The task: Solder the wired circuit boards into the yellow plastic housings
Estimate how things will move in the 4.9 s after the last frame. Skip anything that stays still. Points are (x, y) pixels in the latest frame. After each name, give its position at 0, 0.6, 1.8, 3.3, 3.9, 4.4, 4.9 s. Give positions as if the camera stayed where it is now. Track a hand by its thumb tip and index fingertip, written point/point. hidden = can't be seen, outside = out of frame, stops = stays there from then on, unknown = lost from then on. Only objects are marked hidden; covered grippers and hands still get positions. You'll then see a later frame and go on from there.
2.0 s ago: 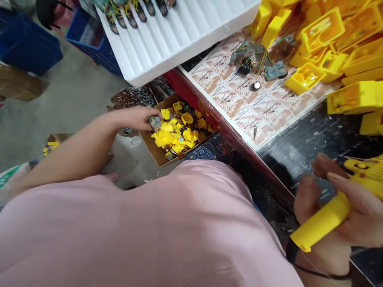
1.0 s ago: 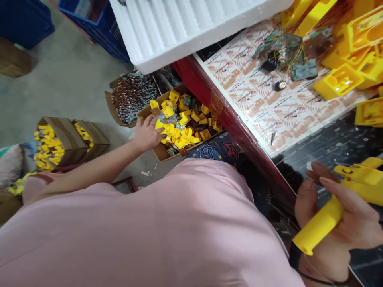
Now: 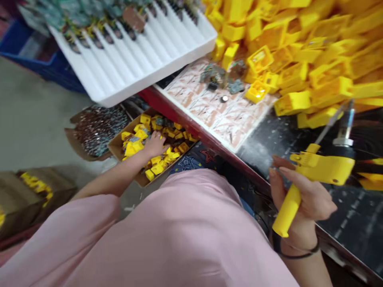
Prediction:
yellow soldering gun: (314, 170) (336, 182) (295, 145) (290, 138) (297, 139) (297, 136) (381, 197)
yellow plastic housing: hidden hidden (266, 158) (259, 144) (262, 145) (271, 152) (286, 155)
yellow plastic housing: hidden hidden (253, 132) hidden hidden (254, 142) (254, 142)
wired green circuit board: (236, 86) (236, 86) (236, 86) (241, 89) (243, 72) (221, 126) hidden
left hand: (170, 147)/(168, 140) (268, 94)/(271, 67) (245, 140)/(251, 120) (242, 70)/(238, 75) (276, 62)/(261, 68) (235, 119)/(228, 122) (243, 134)/(239, 135)

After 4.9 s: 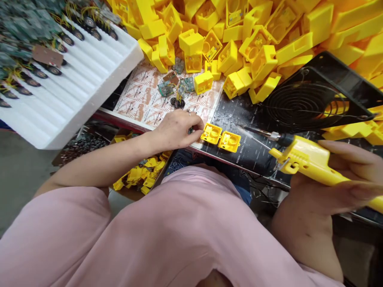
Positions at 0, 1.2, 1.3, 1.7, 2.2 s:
yellow soldering gun: (306, 158) (243, 158) (247, 158) (263, 156) (266, 154)
left hand: (199, 130)/(198, 131) (198, 134)/(195, 134) (198, 134)/(196, 134) (199, 133)/(197, 134) (190, 109)/(192, 101)
right hand: (372, 192)/(337, 140) (243, 170)/(252, 174) unknown

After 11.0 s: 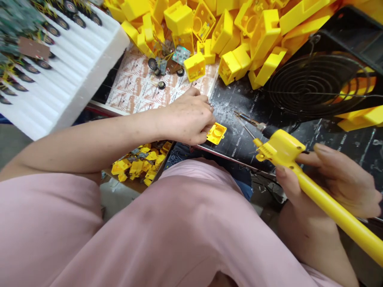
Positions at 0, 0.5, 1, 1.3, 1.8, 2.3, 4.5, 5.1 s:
yellow soldering gun: (280, 149) (283, 150) (287, 136) (273, 121) (248, 98) (244, 114) (298, 149) (243, 150)
yellow plastic housing: (195, 66) (195, 66) (197, 65) (212, 113) (213, 112) (214, 134) (228, 135) (228, 135)
yellow plastic housing: hidden hidden hidden hidden (186, 107) (191, 112) (209, 130) (211, 131)
left hand: (203, 130)/(197, 133) (197, 140)/(209, 128) (197, 65)/(204, 56) (213, 67)/(216, 62) (196, 102)/(195, 97) (193, 123)/(196, 104) (197, 122)/(200, 125) (199, 122)/(200, 125)
right hand: (268, 161)/(298, 153) (274, 158)/(305, 149) (256, 153)/(323, 140) (244, 142)/(245, 129) (215, 129)/(218, 116) (214, 146)/(216, 133) (261, 169)/(283, 141) (238, 160)/(250, 166)

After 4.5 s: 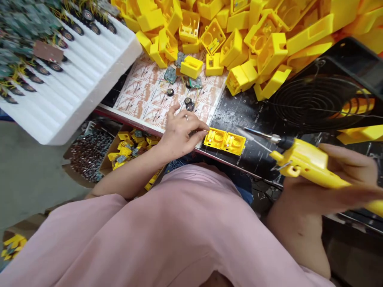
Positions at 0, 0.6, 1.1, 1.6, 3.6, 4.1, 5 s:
yellow soldering gun: (304, 161) (250, 159) (258, 160) (262, 162) (269, 149) (280, 156) (282, 137)
left hand: (204, 129)/(206, 132) (206, 129)/(206, 132) (207, 129)/(205, 133) (208, 129)/(206, 133) (192, 107)/(191, 108) (186, 123)/(186, 124) (203, 127)/(213, 128)
right hand: (268, 179)/(289, 153) (246, 169)/(258, 176) (257, 171)/(271, 181) (257, 169)/(269, 179) (257, 161)/(292, 145) (277, 160)/(304, 156) (245, 159)/(258, 143)

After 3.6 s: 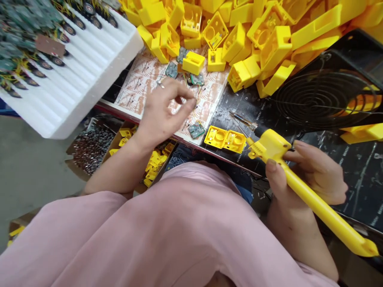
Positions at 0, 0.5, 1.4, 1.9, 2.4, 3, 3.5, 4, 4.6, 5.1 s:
yellow soldering gun: (269, 147) (280, 154) (283, 133) (238, 112) (268, 169) (243, 161) (247, 162) (277, 142) (278, 135) (252, 117)
yellow plastic housing: (235, 142) (235, 142) (235, 141) (236, 140) (237, 140) (237, 140) (237, 140) (237, 140) (237, 140) (219, 133)
yellow plastic housing: (215, 137) (215, 137) (215, 137) (217, 128) (218, 133) stops
wired green circuit board: (196, 130) (196, 130) (201, 132) hidden hidden hidden hidden (206, 123) (195, 128) (195, 128)
wired green circuit board: (172, 70) (172, 70) (172, 70) (172, 70) (172, 70) (172, 70) (172, 70) (172, 70) (175, 95) (177, 115)
left hand: (192, 103)/(191, 104) (186, 120)/(186, 121) (203, 124)/(214, 125) (205, 126)/(205, 130) (204, 128)/(201, 131) (204, 126)/(200, 129) (204, 127)/(199, 129) (206, 123)/(207, 122) (182, 81)/(181, 84) (186, 103)/(192, 103)
right hand: (257, 159)/(293, 142) (277, 158)/(304, 153) (245, 156)/(257, 139) (214, 137)/(217, 127) (271, 182)/(289, 161) (246, 176)/(248, 179) (251, 179)/(252, 181) (253, 170)/(259, 148) (237, 158)/(246, 151) (219, 144)/(225, 131)

